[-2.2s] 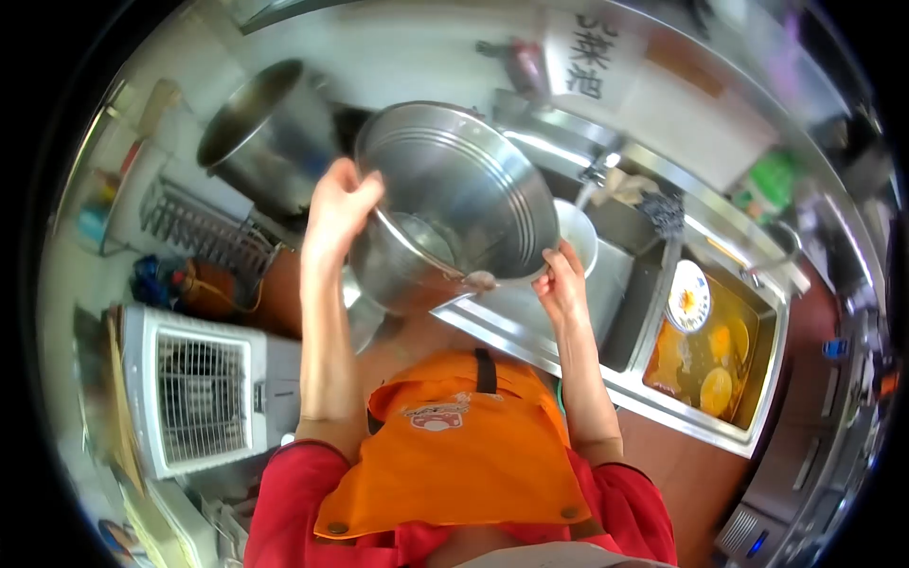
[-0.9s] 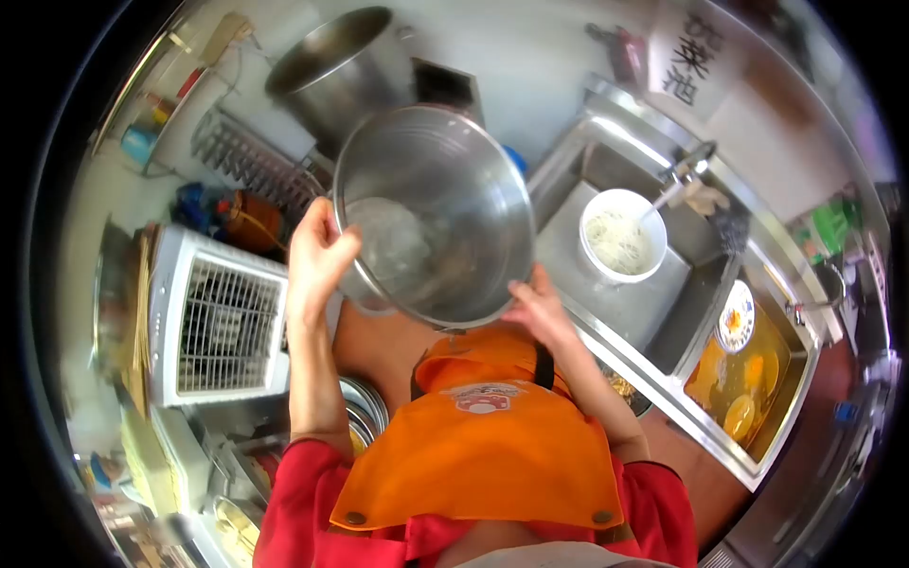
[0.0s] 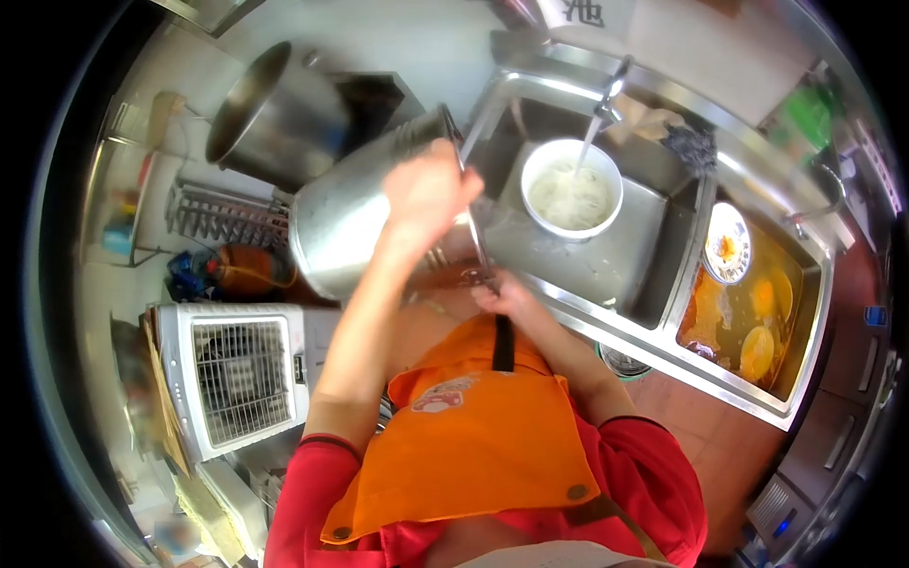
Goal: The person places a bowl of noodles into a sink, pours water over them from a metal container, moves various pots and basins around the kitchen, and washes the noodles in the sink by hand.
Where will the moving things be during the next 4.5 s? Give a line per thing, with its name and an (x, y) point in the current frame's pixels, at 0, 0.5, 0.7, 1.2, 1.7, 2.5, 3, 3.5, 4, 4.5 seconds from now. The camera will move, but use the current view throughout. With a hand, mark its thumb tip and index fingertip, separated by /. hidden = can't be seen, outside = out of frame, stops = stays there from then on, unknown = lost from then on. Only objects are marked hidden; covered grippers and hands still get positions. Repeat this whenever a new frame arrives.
tall stainless steel bucket: (386, 220) (405, 194) (384, 210) (339, 309) (283, 404) (294, 347) (294, 293) (293, 354) (327, 375) (330, 383)
left hand: (469, 173)/(442, 170) (507, 159)/(487, 153) (468, 173)/(444, 171) (313, 369)/(302, 377) (277, 453)/(278, 450) (272, 392)/(267, 385) (274, 344)/(268, 339) (279, 399)/(277, 396) (318, 417)/(317, 414) (326, 418)/(327, 414)
right hand: (480, 269)/(479, 274) (489, 261)/(483, 265) (476, 265)/(467, 266) (424, 315)/(423, 296) (321, 378)/(321, 369) (346, 342)/(349, 346) (343, 297)/(345, 295) (327, 324)/(339, 324) (359, 288)/(358, 288) (360, 237)/(358, 242)

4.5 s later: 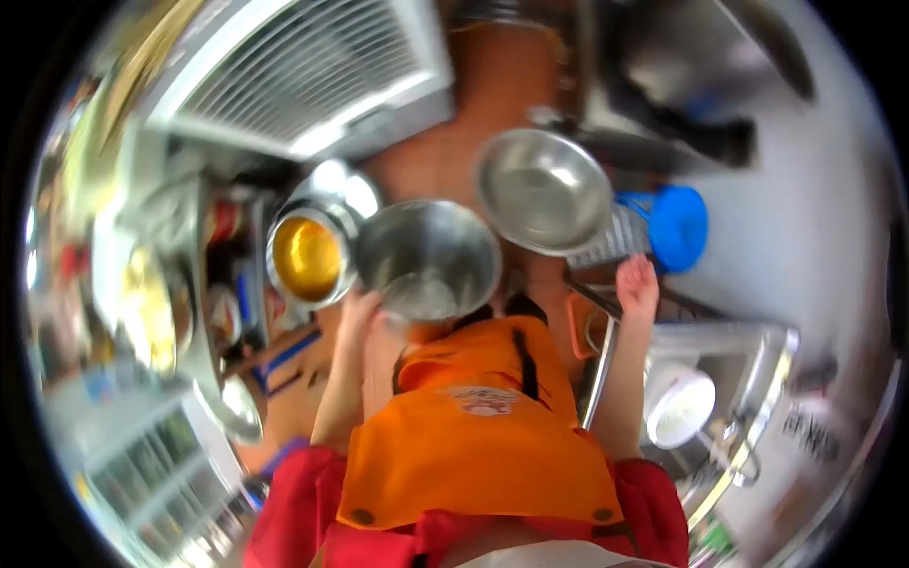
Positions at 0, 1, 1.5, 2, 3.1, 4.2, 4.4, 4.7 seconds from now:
tall stainless steel bucket: (428, 263) (429, 259) (432, 257) (394, 300) (373, 473) (390, 420) stops
blue plastic stool: (676, 229) (680, 221) (703, 205) (759, 220) (394, 355) (424, 300) stops
left hand: (379, 291)/(379, 280) (352, 311)/(352, 316) (362, 320)/(358, 324) (358, 351)/(357, 355) (369, 496)/(367, 494) (366, 468)/(358, 459) (354, 455)/(343, 438) (361, 413)/(352, 408)
right hand: (648, 263)/(643, 263) (675, 249)/(666, 245) (709, 231)/(700, 233) (763, 262)/(759, 255) (468, 410)/(458, 373) (468, 326)/(481, 309) (461, 391)/(453, 371) (394, 453)/(381, 426)

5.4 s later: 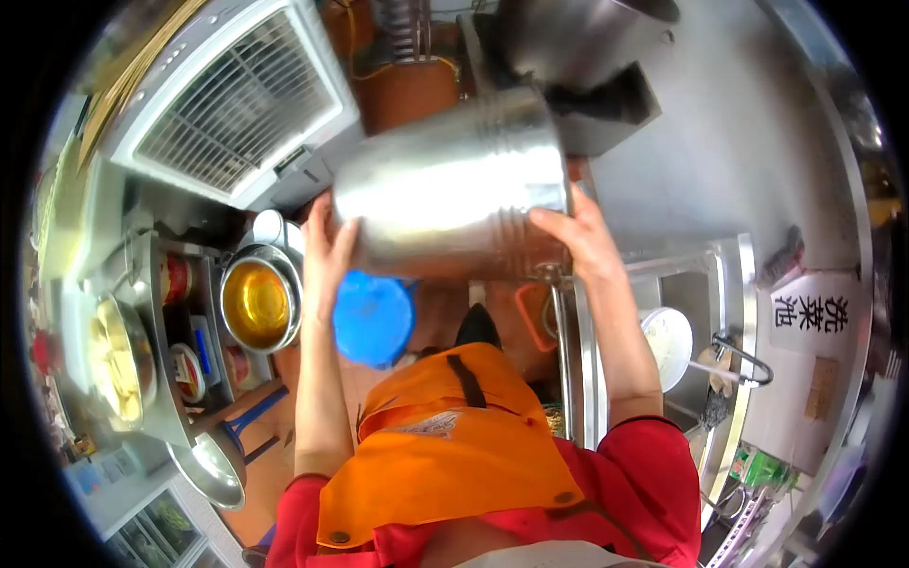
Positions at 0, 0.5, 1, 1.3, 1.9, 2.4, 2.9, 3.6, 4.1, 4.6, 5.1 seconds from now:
tall stainless steel bucket: (454, 192) (590, 143) (579, 173) (585, 161) (574, 195) (568, 211) (552, 216) stops
large steel colander: (464, 189) (464, 189) (464, 189) (464, 189) (464, 189) (464, 189) (465, 193) (582, 185) (590, 198) (595, 205) (595, 205)
left hand: (349, 223)/(326, 200) (547, 104)/(542, 106) (601, 147)/(599, 145) (611, 168)/(613, 166) (541, 211)/(542, 210) (459, 243)/(456, 246) (434, 239)/(433, 240) (545, 195)/(545, 204) (556, 195)/(543, 196) (441, 309)/(439, 315) (354, 341)/(360, 347)
right hand: (534, 213)/(531, 181) (646, 147)/(645, 145) (627, 194)/(639, 202) (616, 158)/(619, 169) (594, 207)/(594, 208) (577, 225)/(578, 238) (521, 203)/(522, 205) (636, 209)/(645, 207) (593, 226)/(597, 211) (561, 210)/(565, 213) (391, 291)/(396, 269)

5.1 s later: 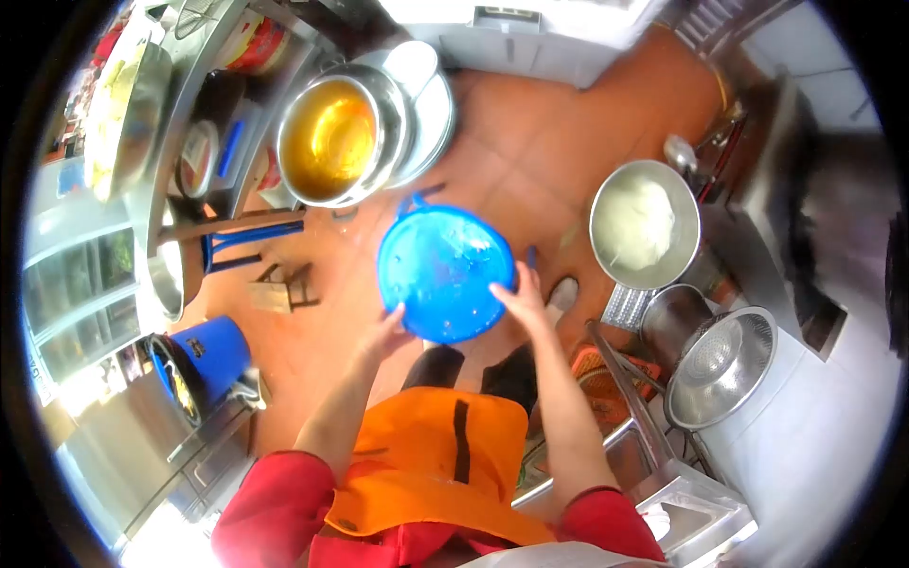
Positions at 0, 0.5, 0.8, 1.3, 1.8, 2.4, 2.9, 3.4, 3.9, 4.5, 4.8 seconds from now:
blue plastic stool: (446, 273) (513, 179) (545, 140) (555, 125) (560, 123) (607, 172) (645, 125) stops
steel basin of soaking noodles: (645, 224) (645, 224) (645, 224) (640, 227) (591, 277) (551, 303) (556, 299) (509, 262) (436, 250) (366, 266) (342, 264)
left hand: (403, 304)/(404, 303) (498, 223)/(508, 231) (524, 181)/(512, 191) (527, 133)/(522, 128) (537, 123)/(531, 123) (620, 112)/(612, 118) (516, 258)/(518, 247) (457, 275)/(459, 276) (408, 300)/(408, 303) (368, 322)/(375, 325) (366, 319)/(371, 318)
right hand: (494, 288)/(521, 262) (571, 150)/(579, 134) (617, 251)/(608, 252) (612, 276)/(616, 276) (565, 331)/(572, 328) (537, 357)/(539, 353) (542, 354)/(543, 352) (555, 303)/(558, 295) (491, 244)/(491, 229) (409, 256)/(409, 237) (383, 259)/(385, 243)

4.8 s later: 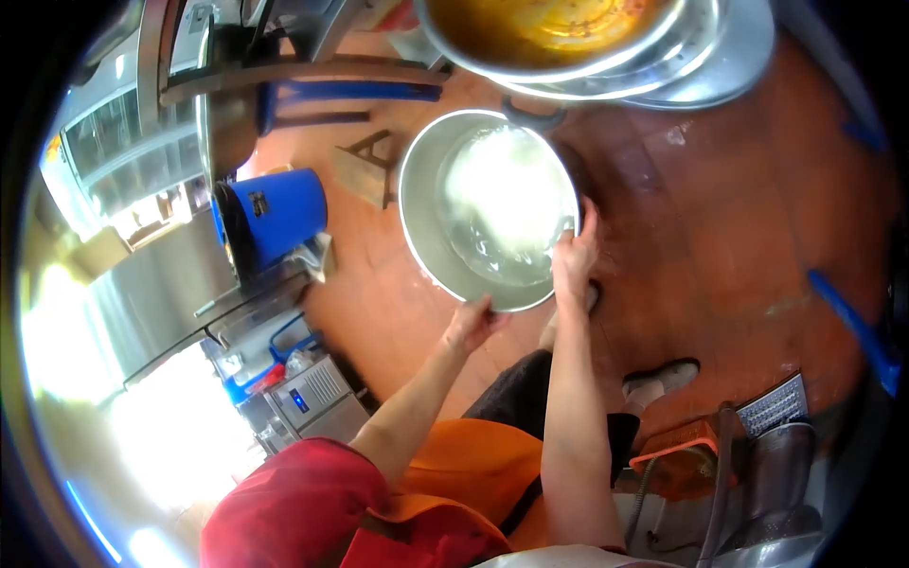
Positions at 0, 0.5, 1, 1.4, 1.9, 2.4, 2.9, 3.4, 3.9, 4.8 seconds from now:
steel basin of soaking noodles: (490, 210) (417, 150) (371, 122) (348, 128) (357, 145) (357, 145) (357, 145) hidden hidden hidden
left hand: (490, 296)/(498, 293) (411, 227)/(418, 224) (382, 183)/(376, 186) (384, 222)/(374, 212) (362, 453)/(363, 458) (341, 466)/(342, 458) outside outside outside outside
right hand: (570, 226)/(585, 199) (487, 191)/(513, 161) (454, 152)/(487, 127) (446, 147)/(483, 121) (638, 466)/(649, 459) outside outside outside outside outside

